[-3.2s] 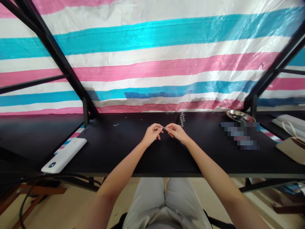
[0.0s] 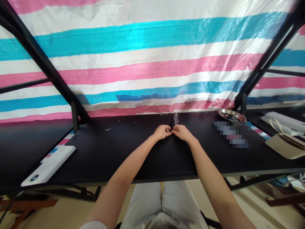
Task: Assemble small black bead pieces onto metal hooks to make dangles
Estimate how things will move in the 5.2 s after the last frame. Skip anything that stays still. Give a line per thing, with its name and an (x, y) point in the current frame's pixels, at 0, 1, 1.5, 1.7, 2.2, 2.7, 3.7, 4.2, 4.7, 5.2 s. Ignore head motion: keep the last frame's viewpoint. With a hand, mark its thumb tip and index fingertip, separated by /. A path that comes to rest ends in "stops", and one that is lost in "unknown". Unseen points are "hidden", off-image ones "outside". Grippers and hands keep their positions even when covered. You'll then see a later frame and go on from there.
left hand: (171, 133)/(171, 131) (172, 131)/(170, 128) (162, 133)/(157, 130) (161, 134)/(156, 128) (163, 135)/(159, 126) unknown
right hand: (172, 132)/(173, 132) (175, 130)/(177, 131) (179, 134)/(183, 129) (178, 134)/(181, 129) (177, 133)/(180, 129) (176, 132)/(179, 130) (178, 132)/(178, 131) (175, 135)/(174, 133) (165, 134)/(165, 134) (163, 136)/(166, 136)

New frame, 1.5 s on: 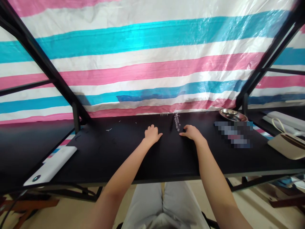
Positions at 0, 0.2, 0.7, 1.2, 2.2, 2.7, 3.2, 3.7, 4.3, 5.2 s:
right hand: (180, 134)/(184, 129) (179, 134)/(182, 130) (178, 133)/(181, 130) (177, 133)/(179, 130) (179, 132)/(179, 131) (176, 135)/(175, 134) (166, 135)/(166, 134) (164, 136)/(166, 136) (165, 135)/(165, 134) (164, 135)/(159, 132)

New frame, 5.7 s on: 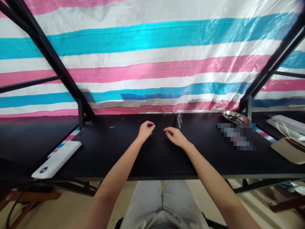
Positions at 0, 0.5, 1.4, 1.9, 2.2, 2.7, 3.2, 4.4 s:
small black bead piece: (152, 125) (132, 120) stops
small metal hook: (153, 125) (133, 122) stops
left hand: (155, 126)/(154, 125) (134, 123)/(132, 124) (136, 123)/(134, 123) (135, 124)/(133, 123) (133, 129)/(132, 127) (165, 130)/(168, 125) (173, 129)/(175, 122) (154, 126)/(153, 126)
right hand: (168, 134)/(163, 131) (167, 134)/(163, 133) (168, 133)/(164, 131) (174, 127)/(171, 125) (188, 122)/(187, 119) (182, 128)/(183, 127) (180, 128)/(182, 128) (179, 128)/(180, 128)

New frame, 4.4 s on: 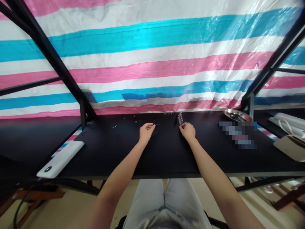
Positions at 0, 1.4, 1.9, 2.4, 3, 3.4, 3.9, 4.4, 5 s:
small black bead piece: (154, 125) (162, 128) (162, 127) (163, 128) (164, 128) (162, 128) (148, 122) (140, 120) (139, 119)
small metal hook: (180, 127) (167, 129) (166, 127) (166, 128) (165, 128) (163, 128) (149, 123) (141, 122) (140, 120)
left hand: (155, 125)/(154, 125) (162, 129)/(160, 127) (162, 129)/(160, 129) (163, 130)/(161, 130) (164, 130)/(161, 128) (164, 130)/(162, 129) (149, 123)/(150, 122) (142, 121)/(140, 123) (142, 121)/(139, 122)
right hand: (180, 127)/(181, 127) (171, 131)/(171, 132) (170, 129)/(168, 128) (169, 131)/(167, 127) (168, 131)/(166, 128) (165, 133)/(162, 128) stops

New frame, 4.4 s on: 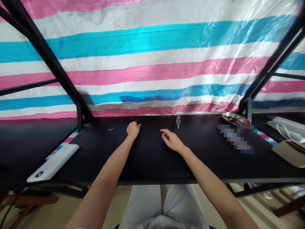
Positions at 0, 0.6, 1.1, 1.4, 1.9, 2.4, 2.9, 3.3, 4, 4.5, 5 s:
left hand: (140, 124)/(138, 126) (139, 123)/(136, 125) (139, 125)/(136, 126) (142, 129)/(141, 130) (171, 133)/(174, 125) (172, 129)/(172, 126) (172, 130)/(172, 129) (169, 128)/(170, 126) (169, 127)/(170, 124) stops
right hand: (164, 137)/(160, 132) (164, 137)/(160, 131) (165, 135)/(162, 132) (177, 126)/(175, 125) (180, 130)/(180, 131) (178, 130)/(180, 129) (178, 128)/(179, 128) (178, 130)/(178, 131) (177, 133)/(177, 133) (175, 133)/(175, 132) (174, 130)/(174, 130)

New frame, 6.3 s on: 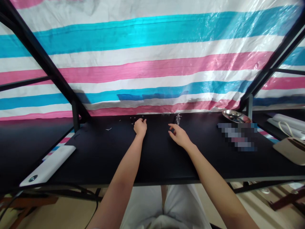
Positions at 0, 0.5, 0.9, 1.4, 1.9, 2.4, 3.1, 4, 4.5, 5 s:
small black bead piece: hidden hidden hidden hidden hidden hidden hidden hidden (171, 125) (155, 128)
left hand: (146, 120)/(144, 121) (143, 123)/(141, 124) (142, 123)/(141, 124) (142, 124)/(140, 125) (142, 124)/(140, 125) (144, 124)/(143, 126) (148, 124)/(146, 126) (173, 128)/(175, 119) (171, 127)/(171, 126) (154, 130)/(153, 128)
right hand: (171, 132)/(168, 125) (169, 134)/(167, 127) (169, 134)/(166, 127) (169, 135)/(166, 128) (169, 135)/(166, 128) (172, 131)/(170, 129) (180, 129)/(180, 128) (178, 125)/(180, 125) stops

